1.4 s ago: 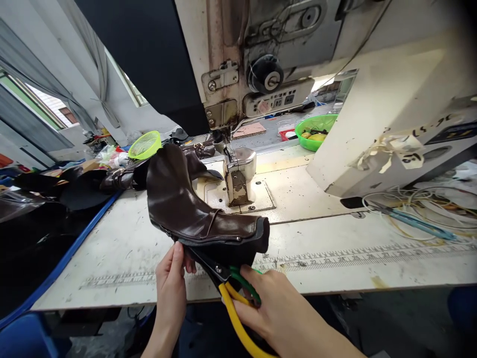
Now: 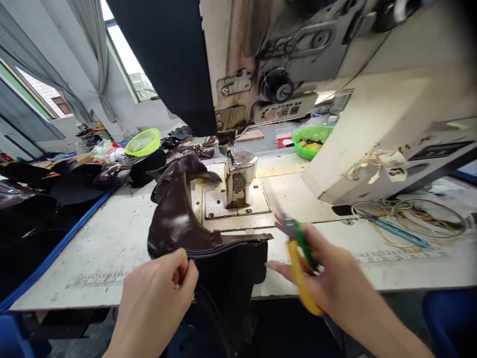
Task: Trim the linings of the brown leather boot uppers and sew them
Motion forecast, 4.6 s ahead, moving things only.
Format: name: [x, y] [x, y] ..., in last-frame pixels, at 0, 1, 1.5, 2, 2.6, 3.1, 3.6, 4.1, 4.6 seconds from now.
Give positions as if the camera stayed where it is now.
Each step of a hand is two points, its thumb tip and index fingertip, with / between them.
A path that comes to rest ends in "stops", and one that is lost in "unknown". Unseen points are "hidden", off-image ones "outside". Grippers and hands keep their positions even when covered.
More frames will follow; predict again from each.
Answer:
scissors with green and yellow handles: hidden [219, 254] [238, 260] [288, 271] [287, 269] [280, 272] [272, 268] [272, 271] [264, 270]
brown leather boot upper: [198, 244] [208, 296] [214, 324] [213, 304] [214, 302] [212, 306] [207, 320] [203, 331] [201, 330]

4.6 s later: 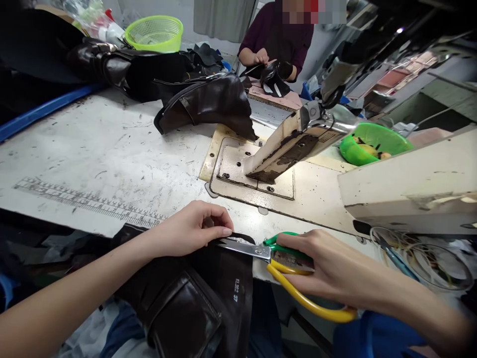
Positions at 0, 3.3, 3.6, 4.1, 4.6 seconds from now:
scissors with green and yellow handles: [270, 256] hidden [275, 309] [276, 334] [245, 288]
brown leather boot upper: hidden [231, 228] [262, 240] [232, 225] [238, 227]
left hand: [234, 231]/[232, 237] [220, 222]/[229, 203] [250, 262]/[277, 261] [220, 263]/[217, 274] [239, 257]/[228, 268]

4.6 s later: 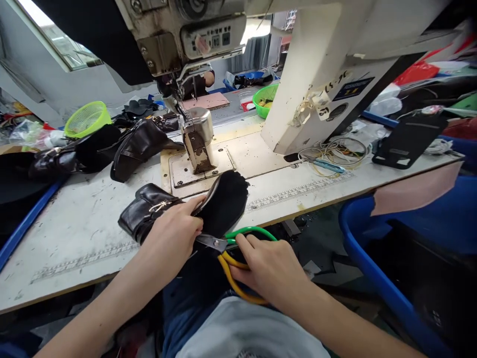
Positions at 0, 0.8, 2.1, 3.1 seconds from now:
scissors with green and yellow handles: [225, 248] [205, 233] [226, 217] [224, 229]
left hand: [193, 225]/[197, 238] [189, 208]/[189, 211] [160, 235]/[174, 221] [167, 230]/[169, 234]
right hand: [238, 260]/[246, 254] [209, 243]/[220, 238] [233, 221]/[242, 215] [233, 232]/[241, 227]

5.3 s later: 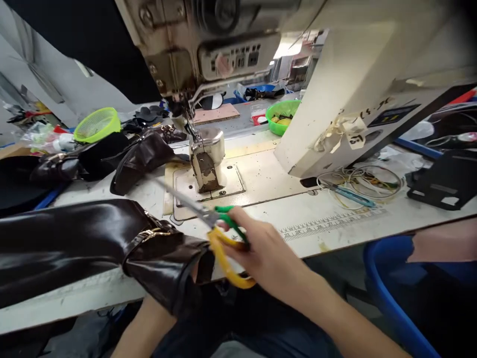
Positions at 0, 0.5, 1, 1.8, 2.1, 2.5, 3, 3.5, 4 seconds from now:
scissors with green and yellow handles: [215, 223] [263, 297] [246, 286] [225, 273] [217, 269] [210, 251] [215, 244] [254, 219] [204, 223]
brown leather boot upper: hidden hidden [115, 240] [104, 239] [94, 240] [78, 250] [97, 214] [168, 218] [148, 310]
right hand: [226, 243]/[227, 233] [275, 303]/[280, 300] [260, 291]/[265, 296] [239, 279]/[238, 268] [225, 268]/[227, 268] [220, 257]/[229, 262] [223, 252]/[235, 256] [247, 235]/[244, 217] [206, 239]/[214, 235]

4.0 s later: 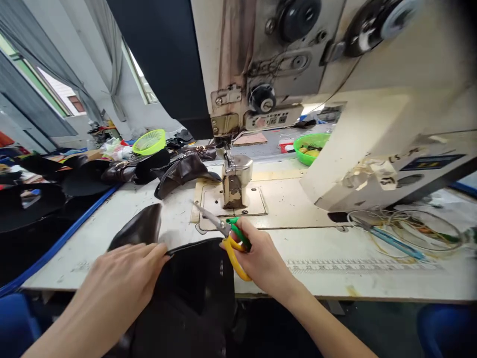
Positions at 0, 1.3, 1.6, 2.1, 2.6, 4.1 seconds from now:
scissors with green and yellow handles: [228, 234] [278, 277] [276, 269] [275, 265] [271, 267] [258, 271]
brown leather boot upper: [179, 293] [200, 281] [199, 284] [197, 279] [197, 284] [179, 305]
left hand: [160, 259]/[160, 264] [214, 265]/[218, 270] [214, 264]/[218, 271] [213, 260]/[217, 267] [213, 263]/[216, 268] [216, 255]/[215, 261]
right hand: [228, 248]/[236, 246] [290, 281]/[294, 275] [282, 270]/[291, 266] [279, 268]/[290, 266] [281, 267]/[287, 266] [265, 279]/[277, 271]

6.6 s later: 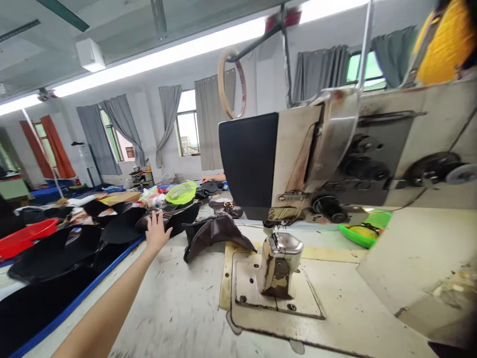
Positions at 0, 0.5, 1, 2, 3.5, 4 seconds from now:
brown leather boot upper: [170, 219] [198, 255] outside [268, 356] outside [251, 351]

